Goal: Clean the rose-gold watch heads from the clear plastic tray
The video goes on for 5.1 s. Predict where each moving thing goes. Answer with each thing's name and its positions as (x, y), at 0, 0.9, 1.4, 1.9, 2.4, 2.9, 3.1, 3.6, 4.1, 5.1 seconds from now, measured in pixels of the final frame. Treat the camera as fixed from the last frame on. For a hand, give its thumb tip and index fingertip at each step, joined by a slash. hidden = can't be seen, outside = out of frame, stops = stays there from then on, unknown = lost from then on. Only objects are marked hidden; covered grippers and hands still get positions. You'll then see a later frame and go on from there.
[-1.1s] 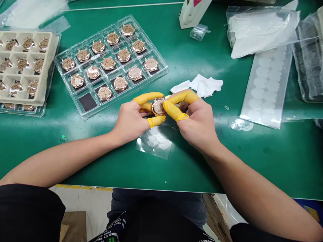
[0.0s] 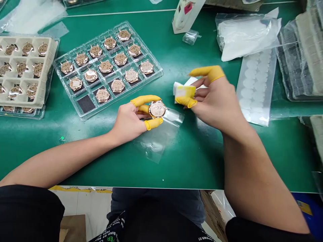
rose-gold watch head: (157, 109) (155, 111) (155, 112) (155, 109) (155, 112) (157, 113) (159, 115) (101, 91) (84, 103) (84, 103)
rose-gold watch head: (75, 83) (75, 83) (75, 83) (75, 83) (75, 83) (75, 83) (75, 83) (75, 83) (80, 87) (153, 109)
small yellow and white card: (185, 94) (167, 115) (168, 113) (174, 102) (161, 114) (170, 106) (164, 97) stops
left hand: (164, 124)/(161, 102) (162, 125)/(159, 103) (164, 126)/(161, 105) (160, 123)/(159, 102) (158, 124)/(158, 106) (160, 125)/(161, 106) (161, 127)/(164, 106) (159, 125)/(161, 119) (157, 125)/(149, 129) (166, 128)/(163, 105)
right hand: (177, 104)/(186, 79) (158, 110)/(167, 112) (156, 113)/(165, 110) (173, 104)/(168, 105) (173, 115)/(171, 128) (170, 104)/(169, 92) (163, 105)/(164, 88) (103, 90)/(100, 88) (83, 89)/(81, 83) (144, 117)/(156, 102)

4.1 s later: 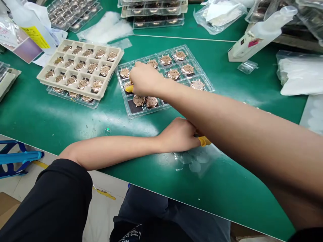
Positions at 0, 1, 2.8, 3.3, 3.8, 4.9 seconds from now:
rose-gold watch head: (129, 87) (218, 122) (209, 127) (208, 126) (206, 128) (214, 129)
white wiping cloth: hidden hidden (307, 5) outside (217, 131) (243, 109)
left hand: (204, 139)/(195, 140) (218, 144)/(215, 121) (210, 140)/(212, 123) (211, 139)/(211, 120) (210, 140)/(213, 121) (215, 142)/(217, 122)
right hand: (130, 89)/(131, 84) (207, 128)/(218, 116) (287, 10)/outside (293, 40)/(322, 32) (219, 127)/(219, 128) (232, 127)/(236, 113)

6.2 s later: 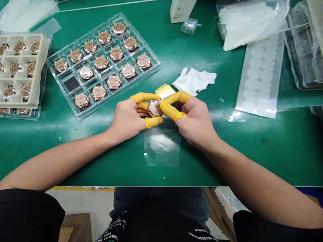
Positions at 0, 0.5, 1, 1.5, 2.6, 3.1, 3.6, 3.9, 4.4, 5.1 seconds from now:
rose-gold watch head: (156, 108) (156, 108) (157, 108) (156, 108) (156, 109) (156, 108) (151, 79) (70, 87) stops
rose-gold watch head: (86, 72) (86, 72) (86, 72) (86, 72) (86, 72) (86, 72) (86, 72) (87, 74) (88, 77) (158, 112)
small yellow and white card: (165, 91) (165, 91) (170, 88) (169, 109) (166, 110) (173, 107) (167, 84) stops
left hand: (163, 123)/(160, 100) (163, 122)/(160, 100) (164, 123)/(160, 101) (160, 123)/(160, 102) (161, 123)/(161, 102) (162, 123)/(160, 101) (163, 123)/(163, 104) (157, 123)/(157, 117) (158, 123)/(158, 118) (164, 126)/(161, 104)
right hand: (154, 108)/(162, 108) (163, 99)/(166, 102) (167, 90)/(173, 85) (161, 114)/(168, 112) (164, 110)/(167, 112) (167, 104)/(168, 102) (139, 73)/(139, 65) (70, 84)/(67, 79) (88, 83)/(90, 74) (147, 119)/(158, 99)

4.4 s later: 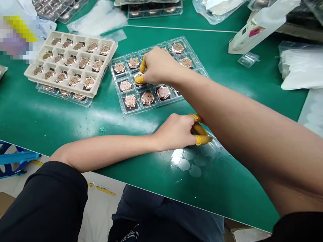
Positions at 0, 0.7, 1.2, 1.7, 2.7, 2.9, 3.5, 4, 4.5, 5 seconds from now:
rose-gold watch head: (140, 79) (216, 129) (212, 123) (213, 126) (208, 124) (207, 128) (208, 123) (209, 126) stops
white wiping cloth: (242, 106) (242, 106) (238, 104) (244, 114) (221, 123) (215, 126) (234, 132) (239, 134) (238, 132) (243, 132)
left hand: (204, 139)/(205, 135) (213, 144)/(211, 121) (208, 139)/(211, 116) (212, 140)/(212, 119) (210, 139)/(209, 117) (209, 139)/(209, 117) (211, 140)/(211, 117) (208, 141)/(210, 118) (211, 143)/(210, 118) (212, 143)/(211, 119)
right hand: (135, 84)/(141, 77) (207, 133)/(213, 117) (228, 109)/(231, 103) (241, 92)/(241, 87) (214, 122)/(207, 123) (209, 125)/(206, 123) (208, 126)/(211, 126) (209, 124)/(212, 126) (208, 125)/(209, 127) (207, 125)/(213, 128)

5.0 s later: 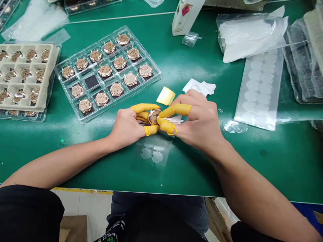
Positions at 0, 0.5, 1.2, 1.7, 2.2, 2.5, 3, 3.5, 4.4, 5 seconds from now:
rose-gold watch head: (155, 117) (154, 117) (154, 114) (154, 114) (153, 111) (156, 117) (160, 124) (155, 113) stops
white wiping cloth: (173, 120) (168, 120) (174, 121) (174, 122) (179, 105) (186, 91) stops
left hand: (162, 133)/(160, 109) (161, 133)/(160, 109) (160, 130)/(158, 108) (160, 129)/(158, 107) (161, 125)/(155, 103) (159, 130)/(160, 108) (159, 133)/(166, 115) (161, 127)/(159, 105) stops
right hand: (153, 117)/(160, 119) (154, 118)/(159, 119) (153, 118)/(154, 115) (153, 116)/(155, 114) (168, 98)/(168, 95) (168, 113)/(163, 103) (168, 112)/(168, 114) (170, 104)/(172, 105) (157, 111)/(160, 113) (166, 93)/(173, 85)

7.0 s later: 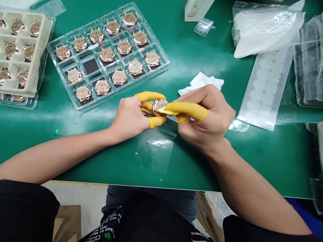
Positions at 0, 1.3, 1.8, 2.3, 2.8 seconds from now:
rose-gold watch head: (160, 106) (161, 108) (94, 61) (89, 67) (89, 67)
rose-gold watch head: (107, 55) (107, 55) (109, 57) (111, 58) (163, 111)
small yellow and white card: (169, 111) (176, 81) stops
left hand: (165, 122)/(166, 100) (165, 122)/(167, 97) (166, 125)/(167, 112) (165, 124)/(167, 115) (167, 126)/(166, 100)
right hand: (175, 107)/(168, 108) (162, 106)/(163, 93) (99, 63)/(94, 55) (107, 66)/(106, 53) (151, 119)/(161, 100)

